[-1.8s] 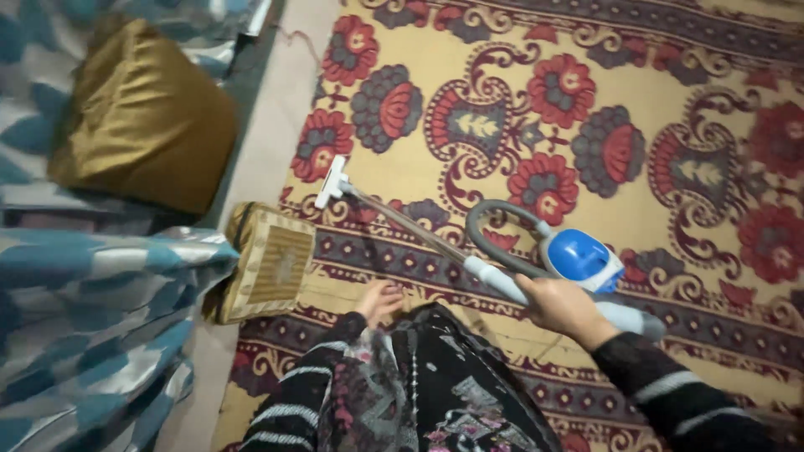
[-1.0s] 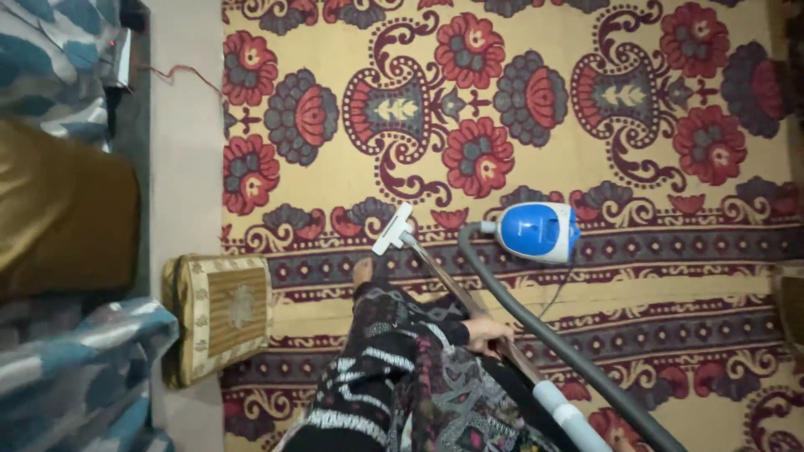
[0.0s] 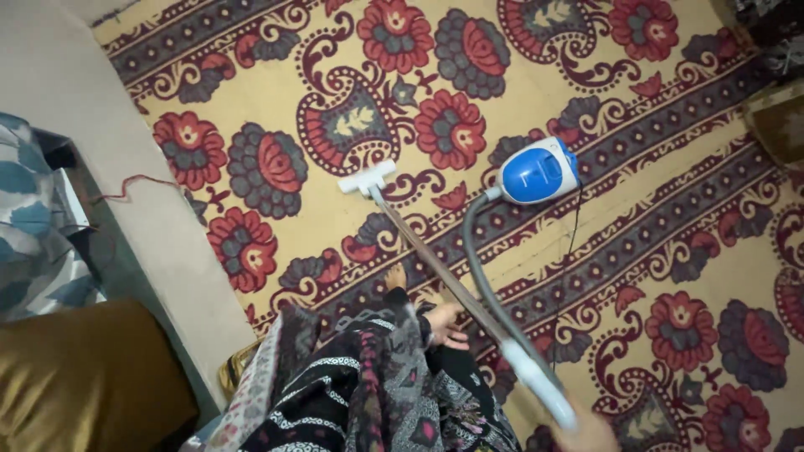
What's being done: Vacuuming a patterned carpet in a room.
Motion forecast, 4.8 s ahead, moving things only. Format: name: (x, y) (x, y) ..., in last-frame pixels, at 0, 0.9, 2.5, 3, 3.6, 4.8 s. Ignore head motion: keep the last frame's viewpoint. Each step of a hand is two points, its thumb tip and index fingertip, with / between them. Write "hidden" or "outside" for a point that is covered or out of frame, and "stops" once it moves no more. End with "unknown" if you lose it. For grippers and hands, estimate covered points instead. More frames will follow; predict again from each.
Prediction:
vacuum wand with pale blue handle and white floor nozzle: hidden (470, 344) (375, 309) (331, 140) (291, 51) outside
left hand: (460, 308)/(461, 308) (522, 415)/(522, 414) (303, 250)/(306, 253) (247, 191)/(253, 193) (167, 153)/(174, 153) (156, 155)/(163, 157)

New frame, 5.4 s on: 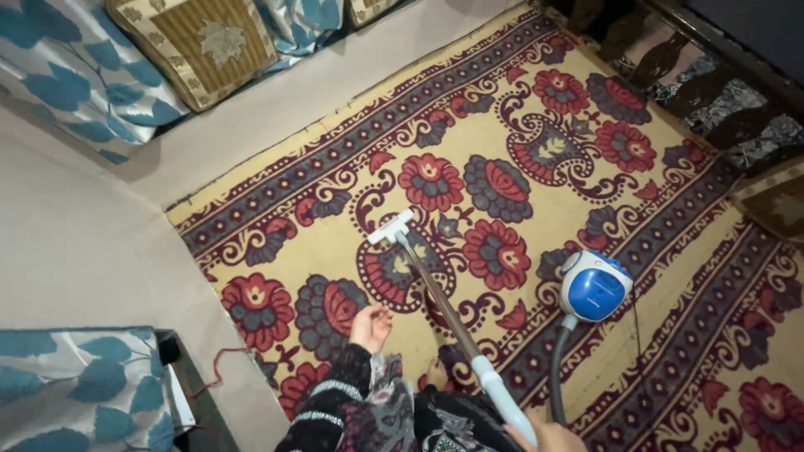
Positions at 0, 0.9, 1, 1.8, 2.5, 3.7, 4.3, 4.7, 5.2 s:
vacuum wand with pale blue handle and white floor nozzle: (457, 329) (359, 158) (356, 173) (444, 394) (530, 210) hidden (476, 130) (450, 248) (462, 225)
left hand: (375, 306)/(379, 308) (323, 275)/(332, 273) (328, 256)/(340, 257) (450, 424)/(450, 431) (463, 241)/(464, 245) (440, 320)/(437, 331) (433, 209)/(435, 213) (439, 266)/(440, 278) (410, 243)/(413, 247)
right hand: (508, 428)/(521, 414) (368, 192)/(388, 193) (368, 210)/(391, 211) outside (510, 241)/(515, 255) unknown

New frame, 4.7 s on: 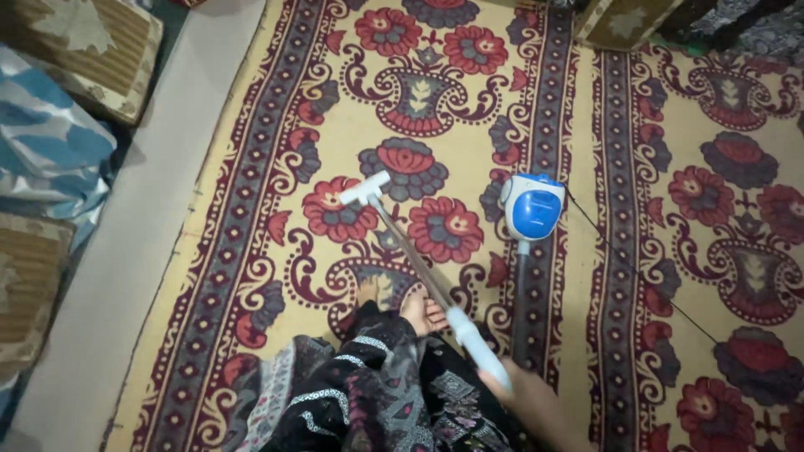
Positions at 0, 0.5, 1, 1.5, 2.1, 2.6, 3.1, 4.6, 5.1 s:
vacuum wand with pale blue handle and white floor nozzle: (436, 291) (433, 268) (326, 134) (402, 235) (376, 264) (318, 151) (327, 150) (482, 110) outside
left hand: (424, 289)/(434, 298) (383, 290)/(388, 290) (326, 255)/(325, 246) (421, 255)/(429, 263) (409, 286)/(405, 291) (340, 180)/(335, 182) (350, 179)/(349, 181) (490, 152)/(486, 155) (488, 42)/(487, 44)
right hand: (483, 370)/(496, 368) (487, 338)/(492, 329) (341, 165)/(365, 169) (431, 285)/(445, 276) (411, 372)/(427, 310) (331, 230)/(341, 179) (343, 229)/(355, 204) (457, 187)/(483, 171) (466, 49)/(487, 43)

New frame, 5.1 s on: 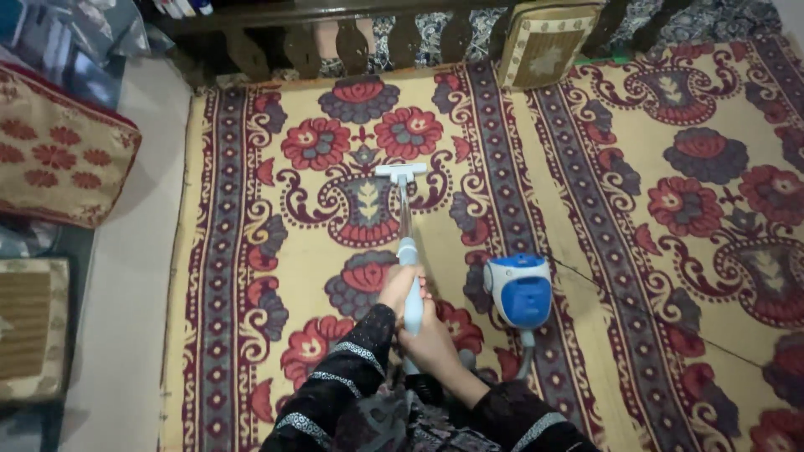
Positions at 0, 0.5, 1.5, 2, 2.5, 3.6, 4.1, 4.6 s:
vacuum wand with pale blue handle and white floor nozzle: (406, 234) (379, 140) (359, 62) (380, 98) (444, 202) (467, 39) (469, 54) (465, 143)
left hand: (422, 272)/(422, 273) (395, 175)/(395, 178) (372, 101)/(373, 106) (395, 141)/(393, 144) (457, 249)/(453, 254) (470, 78)/(468, 79) (478, 97)/(476, 102) (490, 182)/(489, 189)
right hand: (401, 327)/(421, 300) (376, 212)/(396, 187) (350, 120)/(370, 99) (371, 179)/(393, 157) (419, 291)/(447, 270) (459, 89)/(471, 72) (469, 130)/(486, 105) (488, 226)/(499, 195)

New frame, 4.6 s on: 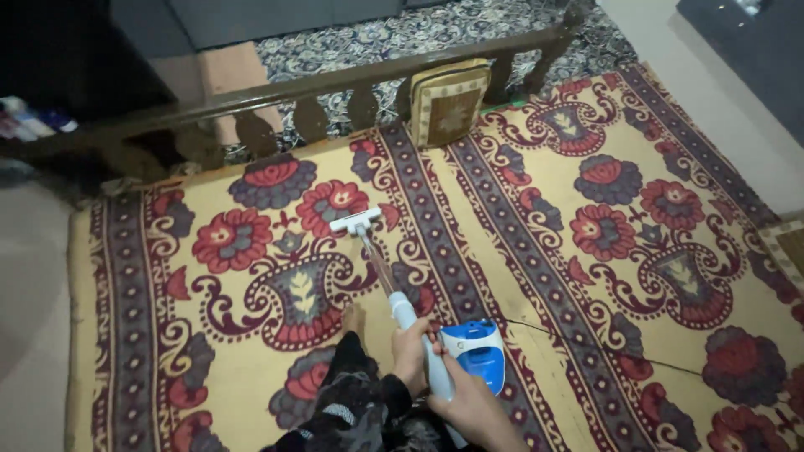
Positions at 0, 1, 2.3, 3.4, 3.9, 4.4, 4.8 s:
vacuum wand with pale blue handle and white floor nozzle: (392, 289) (332, 176) (319, 269) (271, 219) (311, 353) (299, 298) (254, 198)
left hand: (428, 322)/(428, 331) (352, 202)/(351, 203) (355, 295)/(349, 296) (303, 245)/(301, 247) (342, 368)/(346, 376) (336, 322)/(335, 324) (288, 225)/(286, 225)
right hand: (432, 400)/(439, 346) (345, 244)/(356, 217) (360, 350)/(365, 314) (293, 292)/(305, 258) outside/(350, 401) (320, 384)/(337, 346) (266, 265)/(286, 240)

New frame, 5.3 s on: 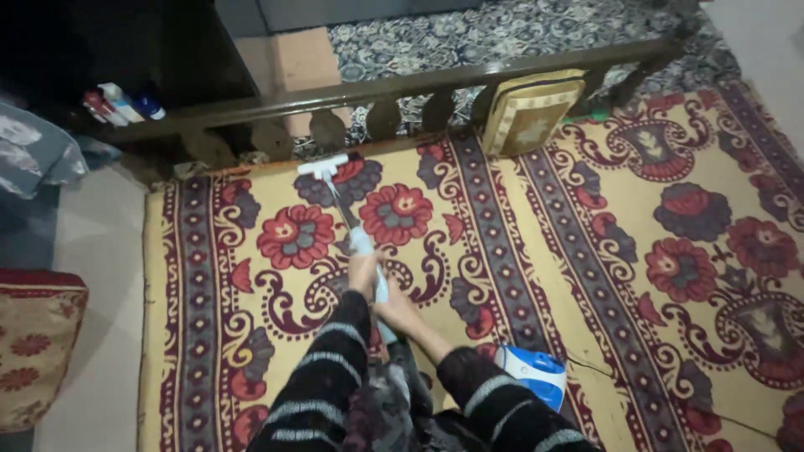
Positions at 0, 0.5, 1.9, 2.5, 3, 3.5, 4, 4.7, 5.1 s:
vacuum wand with pale blue handle and white floor nozzle: (354, 226) (436, 358) (393, 264) (457, 451) (413, 372) (359, 320) (380, 384) (360, 348) (278, 230)
left hand: (382, 252)/(382, 256) (479, 390)/(474, 392) (424, 302)/(419, 302) outside (471, 399)/(461, 391) (421, 347)/(417, 340) (444, 406)/(443, 402) (414, 380)/(401, 371) (277, 353)/(292, 348)
right hand: (373, 303)/(388, 272) outside/(481, 424) (431, 364)/(437, 320) outside outside/(483, 416) (427, 420)/(432, 351) outside/(453, 412) (416, 451)/(416, 402) (296, 293)/(309, 279)

